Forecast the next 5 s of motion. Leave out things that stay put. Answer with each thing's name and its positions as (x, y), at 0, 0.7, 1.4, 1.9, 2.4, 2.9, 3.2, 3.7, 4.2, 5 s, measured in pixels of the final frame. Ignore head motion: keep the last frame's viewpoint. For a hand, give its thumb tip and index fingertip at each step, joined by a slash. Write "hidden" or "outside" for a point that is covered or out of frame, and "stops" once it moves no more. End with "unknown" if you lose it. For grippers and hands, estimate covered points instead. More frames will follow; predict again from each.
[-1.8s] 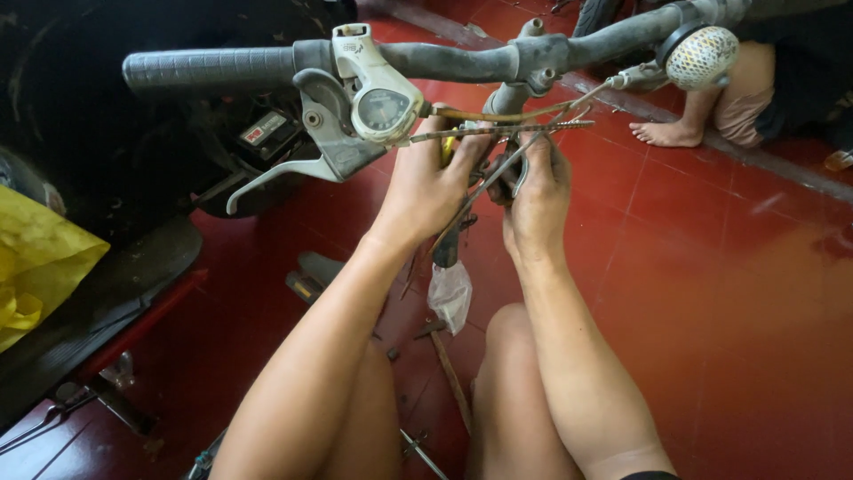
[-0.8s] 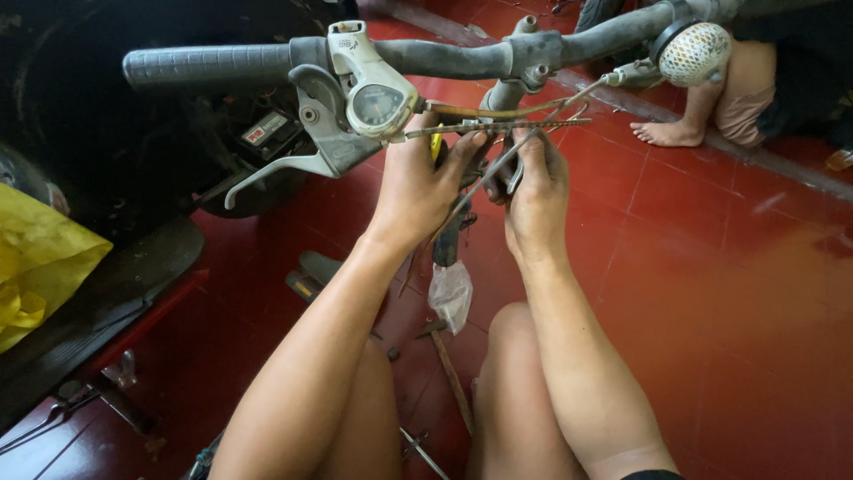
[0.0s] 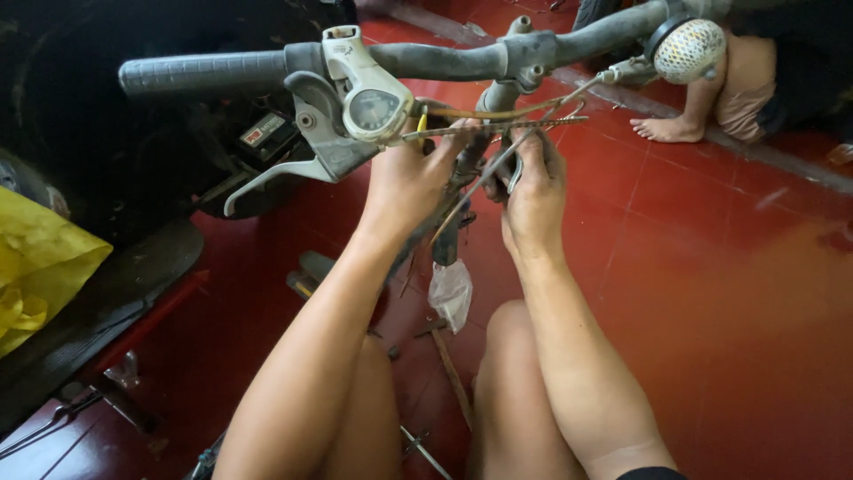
folding bicycle frame with handlebar: (475, 147) (475, 146) (482, 147) (483, 149) (490, 140) (489, 139) (488, 141) (488, 135) stops
yellow-handled brush: (422, 125) (437, 132) (423, 129) (426, 124) (432, 121) (436, 114) (442, 117) stops
left hand: (467, 133)/(457, 122) (474, 143)/(467, 120) (468, 132)/(469, 126) (470, 128)/(466, 126) (478, 131)/(472, 126) (481, 115)/(474, 116) (476, 125)/(475, 119) (479, 117)/(480, 114) (487, 112)/(480, 119) (483, 122)/(481, 119)
right hand: (527, 123)/(511, 151) (534, 118)/(512, 147) (529, 120)/(509, 149) (536, 110)/(512, 159) (536, 113)/(519, 152) (542, 110)/(521, 150) (539, 113)/(517, 144) (533, 113)/(514, 144) stops

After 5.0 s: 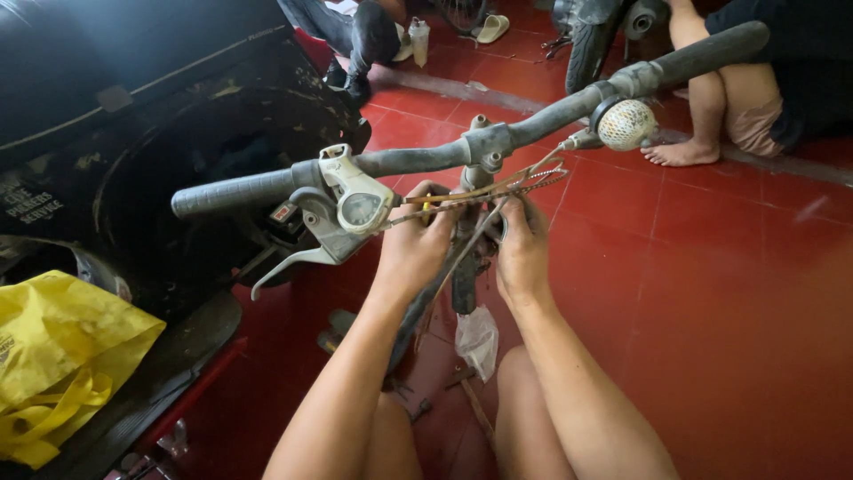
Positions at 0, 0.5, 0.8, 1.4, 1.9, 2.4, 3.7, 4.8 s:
left hand: (463, 209)/(462, 206) (468, 212)/(460, 198) (456, 198)/(453, 198) (454, 194)/(455, 207) (460, 201)/(453, 191) (460, 207)/(459, 196) (457, 206)/(456, 198) (463, 195)/(461, 196)

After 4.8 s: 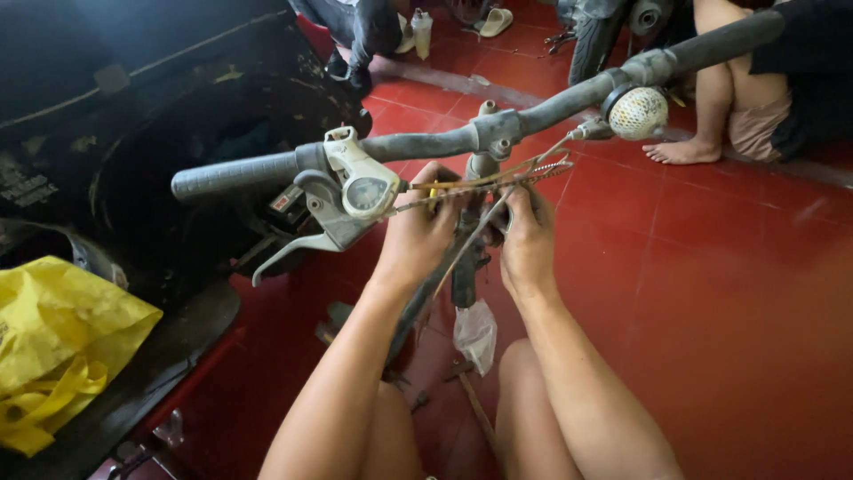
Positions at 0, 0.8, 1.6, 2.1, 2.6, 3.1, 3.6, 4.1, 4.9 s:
folding bicycle frame with handlebar: (472, 208) (473, 208) (472, 210) (465, 203) (453, 208) (455, 197) (452, 206) (465, 209) (468, 209)
yellow-handled brush: (433, 197) (436, 201) (439, 206) (427, 211) (404, 212) (408, 214) (399, 206) (427, 214) (439, 206)
left hand: (468, 187)/(466, 189) (457, 196)/(460, 187) (462, 197)/(466, 204) (452, 199)/(456, 199) (449, 198)/(434, 195) (449, 204)/(453, 205) (441, 191)/(438, 209) (451, 199)/(457, 204) (456, 200)/(467, 197)
right hand: (510, 180)/(499, 210) (514, 178)/(495, 205) (515, 178)/(496, 216) (500, 182)/(494, 207) (485, 209)/(509, 182) (530, 152)/(526, 155) (522, 158)/(515, 171) (492, 209)/(491, 210) (525, 180)/(534, 173)

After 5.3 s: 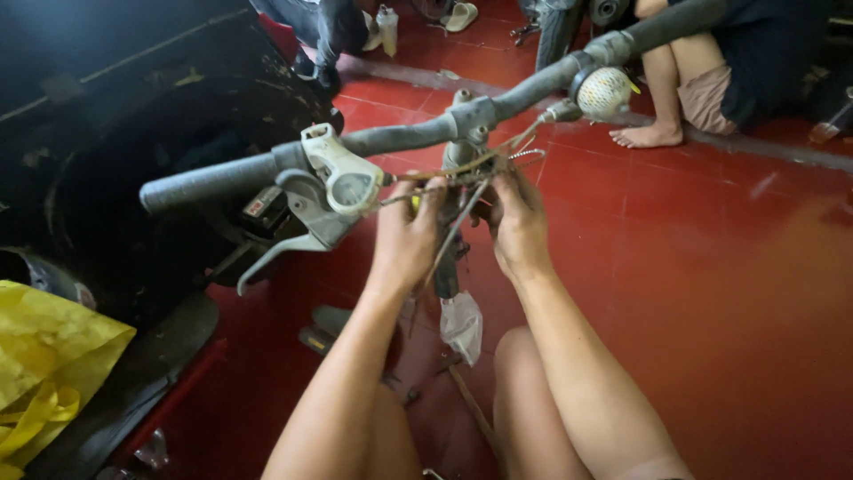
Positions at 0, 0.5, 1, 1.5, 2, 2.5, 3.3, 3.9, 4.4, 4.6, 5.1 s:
folding bicycle frame with handlebar: (453, 203) (442, 205) (453, 215) (447, 220) (435, 230) (440, 231) (434, 237) (428, 242) (437, 256) (438, 253) (432, 257)
yellow-handled brush: (416, 201) (420, 260) (472, 213) (446, 197) (447, 183) (442, 170) (443, 172) (441, 147) (503, 124) (520, 109) (554, 157)
left hand: (435, 187)/(444, 183) (389, 177)/(416, 179) (444, 206)/(437, 191) (438, 197)/(434, 209) (439, 193)/(432, 208) (434, 205)/(443, 214) (406, 285)/(380, 271) (419, 271)/(413, 248) (426, 279)/(423, 272) (423, 278)/(420, 268) (412, 264)/(407, 260)
right hand: (505, 169)/(487, 170) (431, 249)/(427, 248) (475, 234)/(480, 222) (438, 202)/(453, 207) (426, 181)/(464, 157) (432, 162)/(438, 164) (421, 170)/(441, 168) (438, 159)/(452, 145) (482, 133)/(492, 138) (495, 125)/(506, 126) (527, 163)/(529, 164)

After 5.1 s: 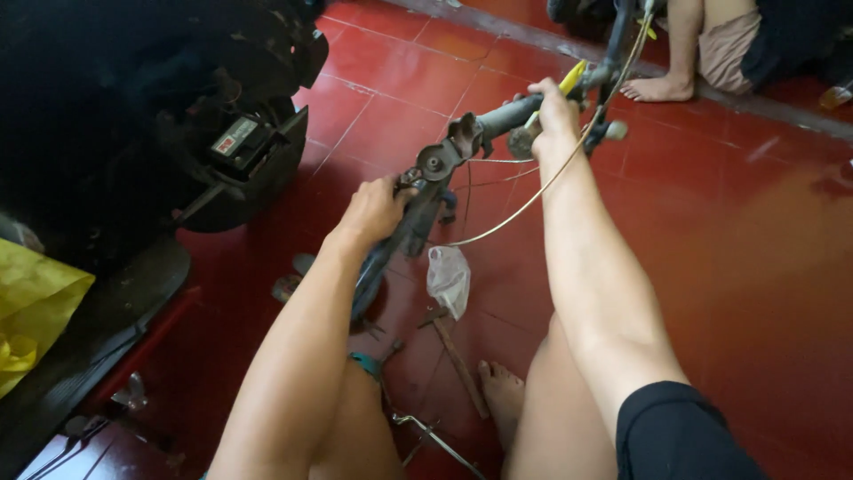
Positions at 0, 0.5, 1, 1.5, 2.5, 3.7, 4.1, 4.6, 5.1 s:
folding bicycle frame with handlebar: (429, 189) (425, 187) (420, 191) (421, 188) (429, 183) (421, 189) (411, 190) (372, 233) (372, 233)
yellow-handled brush: (570, 80) (553, 159) (527, 176) (513, 193) (515, 195) (504, 198) (480, 235) (448, 322) (432, 308)
left hand: (408, 196)/(403, 191) (394, 175)/(388, 168) (392, 175)/(388, 169) (398, 178)/(390, 166) (370, 145)/(360, 144) (411, 189)/(390, 168) (405, 220)/(388, 203) (365, 215)/(356, 195) outside
right hand: (540, 86)/(541, 89) (521, 143)/(522, 153) (508, 160)/(496, 176) (505, 175)/(485, 190) (515, 182)/(485, 206) (491, 187)/(478, 211) (468, 244)/(471, 257) (460, 339)/(471, 339) (452, 321)/(454, 320)

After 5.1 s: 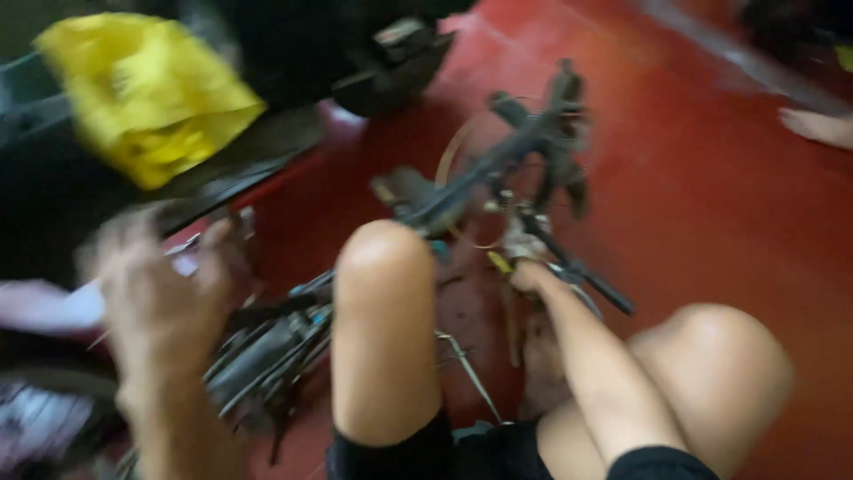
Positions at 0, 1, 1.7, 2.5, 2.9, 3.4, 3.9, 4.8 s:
folding bicycle frame with handlebar: (486, 167) (430, 222) (404, 233) (417, 212) (424, 204) (437, 203) (448, 206) (423, 187)
yellow-handled brush: (503, 264) (518, 177) (487, 53) (470, 124) (464, 211) (472, 208) (511, 179) (603, 122)
left hand: (222, 231)/(179, 209) (163, 238)/(191, 256) (196, 257)/(192, 250) (130, 266)/(159, 301) (105, 249)/(140, 292) (96, 241)/(134, 276) (129, 259)/(147, 295) (526, 211)/(492, 193)
right hand: (517, 282)/(518, 283) (533, 205)/(553, 209) (488, 86)/(502, 53) (465, 149)/(470, 138) (458, 205)/(457, 186) (465, 207)/(459, 194) (497, 181)/(496, 168) (581, 112)/(584, 113)

